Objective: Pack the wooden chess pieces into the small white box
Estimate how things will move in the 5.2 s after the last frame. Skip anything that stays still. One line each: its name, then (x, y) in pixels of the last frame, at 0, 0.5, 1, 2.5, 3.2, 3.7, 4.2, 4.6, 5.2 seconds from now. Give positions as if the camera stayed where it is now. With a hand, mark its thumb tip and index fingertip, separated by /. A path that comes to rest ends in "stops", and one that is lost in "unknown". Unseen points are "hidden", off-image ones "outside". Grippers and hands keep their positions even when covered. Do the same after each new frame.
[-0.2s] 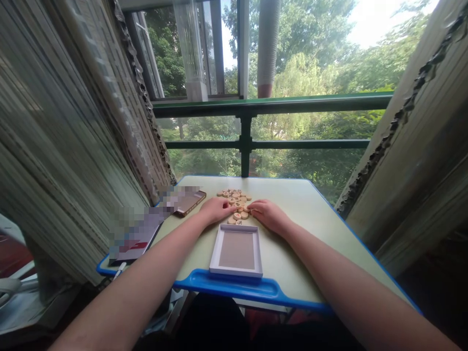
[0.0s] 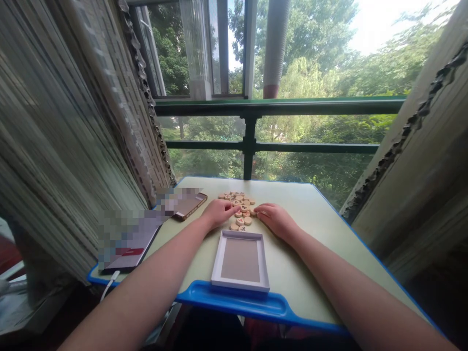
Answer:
left hand: (241, 207)/(228, 215) (242, 215)/(229, 219) (239, 204)/(230, 215) (251, 216)/(250, 215) (251, 214)/(246, 214) (249, 209)/(244, 214) (249, 209)/(243, 214) (252, 219)/(247, 218) (250, 209)/(243, 215)
right hand: (257, 212)/(252, 212) (259, 213)/(256, 210) (256, 215)/(252, 208) (259, 214)/(260, 213) (259, 214)/(260, 213) (260, 211)/(260, 212) (261, 211)/(260, 214) (267, 218)/(265, 214) (268, 213)/(263, 214)

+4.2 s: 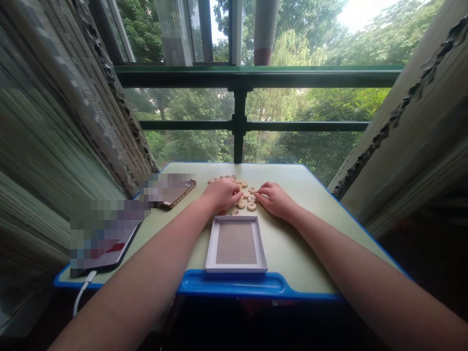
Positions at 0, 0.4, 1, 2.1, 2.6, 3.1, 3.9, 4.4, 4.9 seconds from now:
left hand: (243, 192)/(237, 198) (246, 202)/(241, 201) (244, 192)/(236, 198) (243, 190)/(241, 193) (245, 198)/(253, 199) (244, 202)/(244, 202) (245, 203)/(243, 199) (244, 199)/(242, 198) (246, 204)/(242, 203)
right hand: (255, 194)/(254, 197) (262, 200)/(259, 197) (263, 195)/(257, 197) (253, 200)/(250, 196) (261, 199)/(257, 198) (254, 199)/(247, 197) stops

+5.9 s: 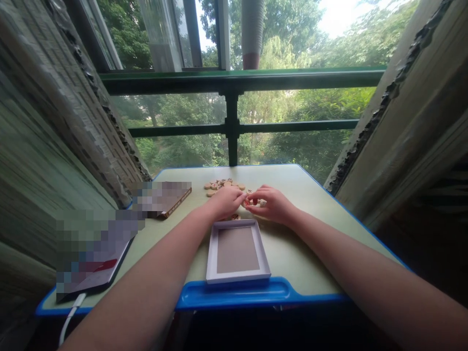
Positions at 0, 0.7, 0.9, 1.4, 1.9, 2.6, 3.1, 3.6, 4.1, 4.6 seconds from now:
round wooden chess piece: hidden (220, 216) (221, 217) (221, 212) (224, 213) (229, 203) (227, 210) stops
left hand: (246, 194)/(243, 204) (224, 218)/(211, 214) (226, 217)/(214, 212) (224, 214)/(216, 209) (226, 216)/(219, 210) (230, 201)/(232, 200) (232, 205)/(231, 207) (234, 207)/(221, 207) (220, 193)/(225, 194) (216, 198)/(217, 200)
right hand: (246, 205)/(246, 204) (244, 208)/(245, 205) (245, 209)/(244, 203) (248, 206)/(244, 202) (249, 204)/(246, 199) (251, 200)/(248, 198) (244, 197)/(237, 185) (245, 197)/(243, 197) (247, 197)/(240, 196) (240, 188)/(234, 190)

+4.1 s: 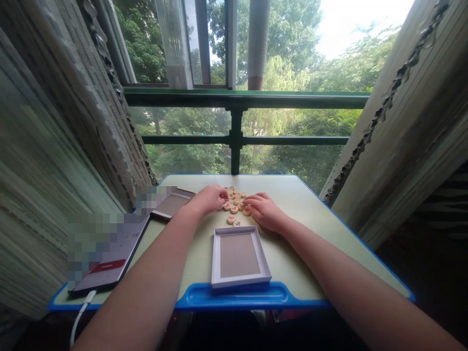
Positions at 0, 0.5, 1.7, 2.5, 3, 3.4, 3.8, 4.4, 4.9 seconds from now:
left hand: (223, 201)/(227, 201) (219, 205)/(220, 206) (224, 204)/(219, 206) (224, 199)/(217, 205) (222, 197)/(220, 201) (224, 198)/(218, 201) (223, 199)/(218, 198) (222, 199)/(221, 200) (222, 198)/(227, 198)
right hand: (248, 204)/(242, 203) (242, 196)/(236, 198) (238, 197)/(234, 199) (242, 197)/(241, 193) (242, 191)/(240, 193) (235, 195)/(235, 192) (236, 195)/(237, 193) (235, 193)/(236, 196) (238, 191)/(239, 196)

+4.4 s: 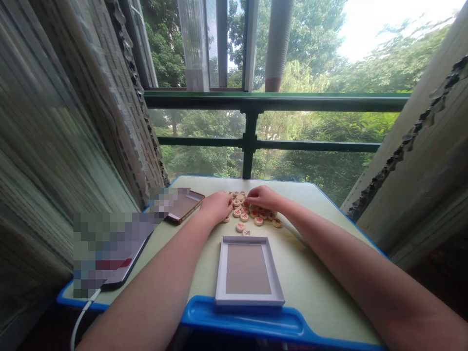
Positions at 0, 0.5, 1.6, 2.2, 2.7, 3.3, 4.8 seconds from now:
right hand: (246, 200)/(247, 203) (249, 198)/(251, 203) (247, 195)/(251, 205) (251, 193)/(249, 194) (241, 200)/(240, 199) (255, 190)/(253, 193) (251, 193)/(248, 194)

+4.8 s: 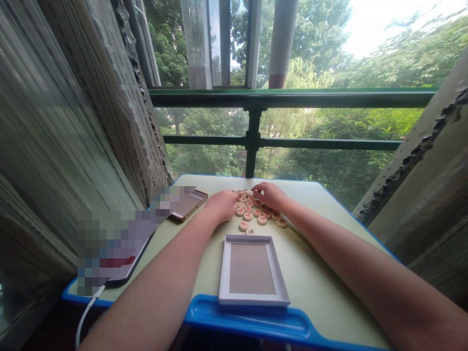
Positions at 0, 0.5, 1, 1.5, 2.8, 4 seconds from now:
right hand: (254, 192)/(251, 193) (251, 195)/(249, 195) (244, 196)/(241, 194) (250, 190)/(252, 189) (241, 204)/(240, 204) (250, 196)/(246, 195)

